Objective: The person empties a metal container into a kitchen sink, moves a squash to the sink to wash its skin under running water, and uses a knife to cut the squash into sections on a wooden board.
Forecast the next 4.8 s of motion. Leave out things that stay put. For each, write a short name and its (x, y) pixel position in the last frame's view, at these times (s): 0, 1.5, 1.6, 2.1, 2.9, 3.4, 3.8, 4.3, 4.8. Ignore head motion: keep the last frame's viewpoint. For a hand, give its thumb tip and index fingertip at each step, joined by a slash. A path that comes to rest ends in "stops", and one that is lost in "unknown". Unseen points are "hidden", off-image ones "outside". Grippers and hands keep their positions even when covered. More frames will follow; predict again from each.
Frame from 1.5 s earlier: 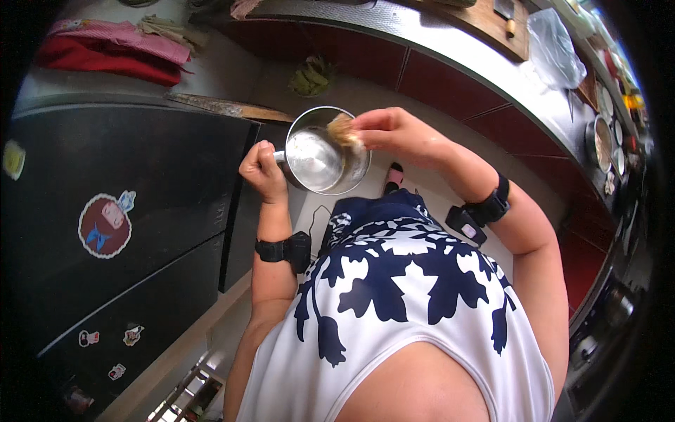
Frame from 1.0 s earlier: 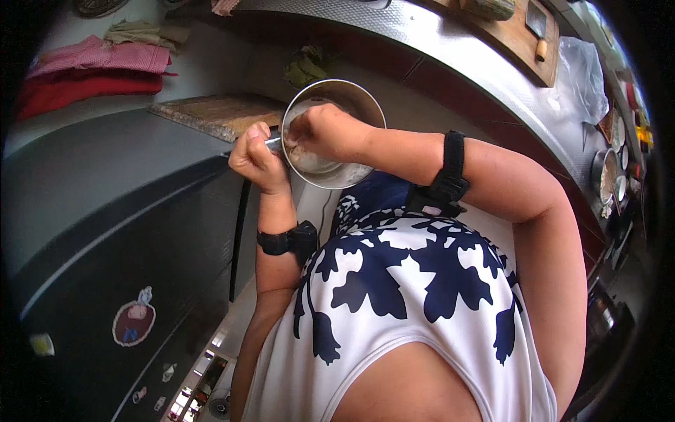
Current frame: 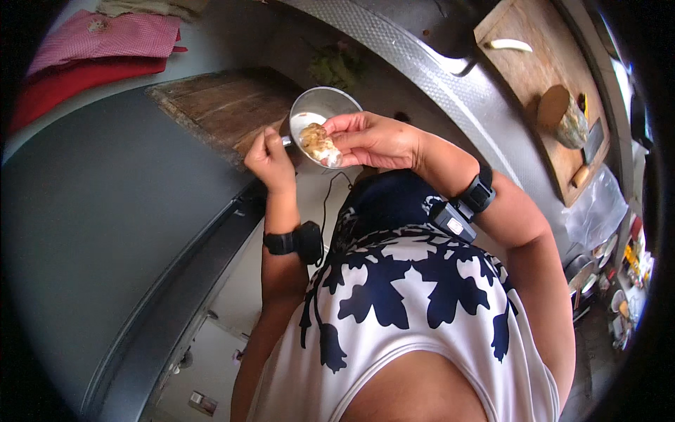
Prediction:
steel mug with handle: (326, 127) (323, 142) (326, 142) (379, 204) (460, 321) (504, 341) (533, 334) (549, 324) (560, 317)
left hand: (270, 130)/(277, 143) (256, 174)/(270, 167) (247, 171)/(265, 168) (265, 178)/(292, 182) (426, 340)/(401, 330) (532, 340)/(498, 341) (572, 318)/(551, 320) (582, 308)/(568, 306) (591, 302)/(580, 301)
right hand: (333, 141)/(319, 135) (335, 55)/(332, 51) (354, 63)/(352, 50) (440, 204)/(458, 185) (537, 347)/(536, 336) (526, 351)/(527, 345) (550, 298)/(583, 309) (581, 277)/(604, 282) (585, 312)/(602, 319)

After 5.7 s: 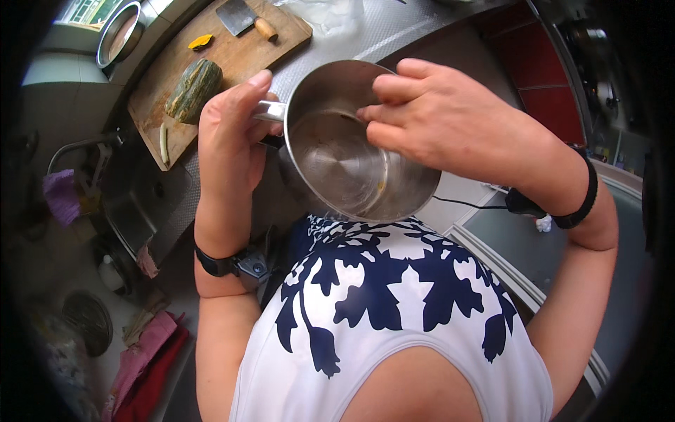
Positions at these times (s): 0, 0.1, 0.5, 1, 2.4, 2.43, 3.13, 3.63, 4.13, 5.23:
steel mug with handle: (356, 142) (358, 151) (337, 170) (331, 189) (317, 192) (316, 192) (305, 198) (301, 200) (306, 201) (356, 147)
left hand: (254, 78)/(272, 95) (267, 77)/(283, 97) (285, 93)/(301, 109) (268, 107)/(271, 133) (249, 118)/(258, 141) (248, 119)/(258, 142) (241, 126)/(243, 155) (238, 127)/(242, 154) (245, 133)/(235, 165) (288, 88)/(262, 123)
right hand: (403, 136)/(397, 128) (396, 148)/(388, 138) (387, 164)/(380, 150) (367, 185)/(365, 178) (377, 194)/(362, 189) (378, 195)/(363, 189) (373, 196)/(351, 191) (365, 195)/(346, 190) (357, 197)/(347, 189) (452, 138)/(437, 133)

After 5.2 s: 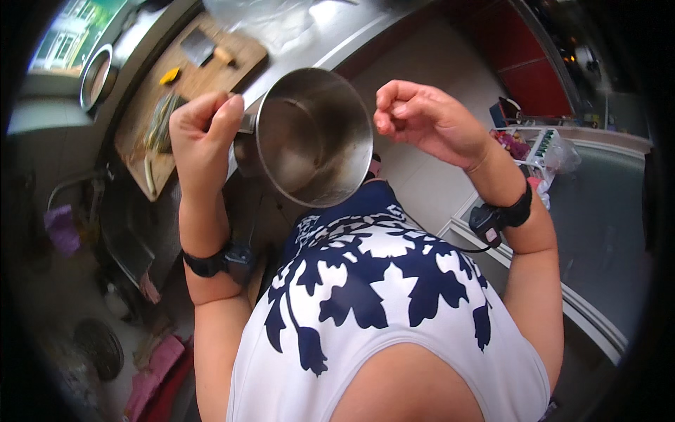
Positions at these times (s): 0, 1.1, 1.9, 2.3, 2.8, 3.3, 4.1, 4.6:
steel mug with handle: (309, 137) outside outside hidden outside outside stops
left hand: (241, 97)/(224, 130) outside outside unknown
right hand: (399, 112)/(384, 110) (563, 78)/(561, 76) (583, 78)/(581, 75) (579, 71)/(577, 69) (576, 64)/(575, 61) (574, 59)/(573, 56) (572, 61)/(570, 60) (557, 34)/(555, 34)

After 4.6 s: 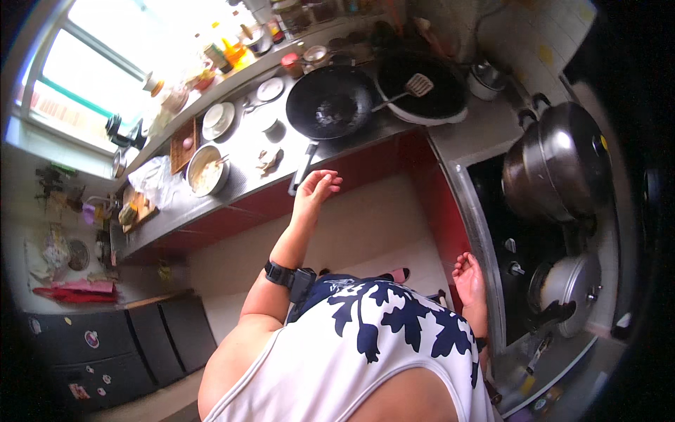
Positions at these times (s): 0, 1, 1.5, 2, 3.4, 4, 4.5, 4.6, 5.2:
green and yellow squash piece: (128, 214) (128, 214) (128, 214) (128, 214) (136, 214) (117, 236) stops
right hand: (471, 257)/(467, 256) (214, 201)/(214, 204) (163, 211)/(164, 213) (133, 235)/(134, 237) (131, 198)/(132, 201) (119, 199)/(124, 208) stops

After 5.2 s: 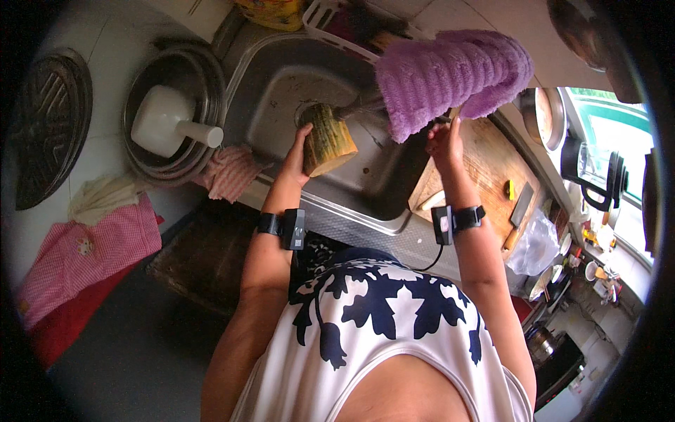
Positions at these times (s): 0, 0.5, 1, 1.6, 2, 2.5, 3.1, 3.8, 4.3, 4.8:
green and yellow squash piece: (328, 139) (325, 150) (314, 144) (312, 140) (309, 145) (315, 153) (315, 150) (336, 140) (330, 131) (335, 148)
left hand: (308, 123)/(324, 127) (314, 134)/(322, 131) (298, 131)/(318, 130) (286, 130)/(316, 123) (280, 134)/(316, 122) (283, 140)/(312, 132) (285, 139)/(314, 131) (322, 117)/(328, 99) (299, 106)/(310, 101) (302, 118)/(325, 116)
right hand: (452, 114)/(432, 129) (318, 123)/(315, 109) (313, 136)/(308, 120) (320, 123)/(324, 101) (342, 120)/(328, 120) (332, 127)/(324, 120) (330, 125)/(324, 115) (348, 123)/(337, 127) (359, 124)/(335, 128) (335, 122)/(337, 132)

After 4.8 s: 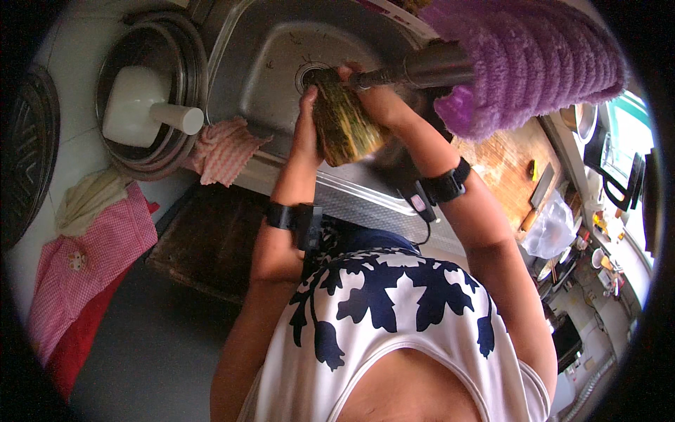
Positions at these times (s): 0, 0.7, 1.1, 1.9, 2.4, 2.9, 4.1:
green and yellow squash piece: (348, 119) (346, 105) (350, 116) (348, 111) (347, 113) (346, 111) (324, 132)
pale scallion stalk: (473, 171) (473, 171) (473, 171) (473, 171) hidden hidden (519, 136)
left hand: (308, 85)/(334, 81) (304, 91)/(327, 80) (327, 98)/(326, 83) (315, 94)/(316, 84) (349, 103)/(322, 72) (316, 95)/(326, 88) (287, 99)/(323, 92)
right hand: (346, 87)/(348, 99) (378, 86)/(360, 89) (342, 86)/(344, 67) (349, 90)/(351, 83) (354, 98)/(353, 90) (354, 90)/(333, 91) (517, 145)/(524, 135)

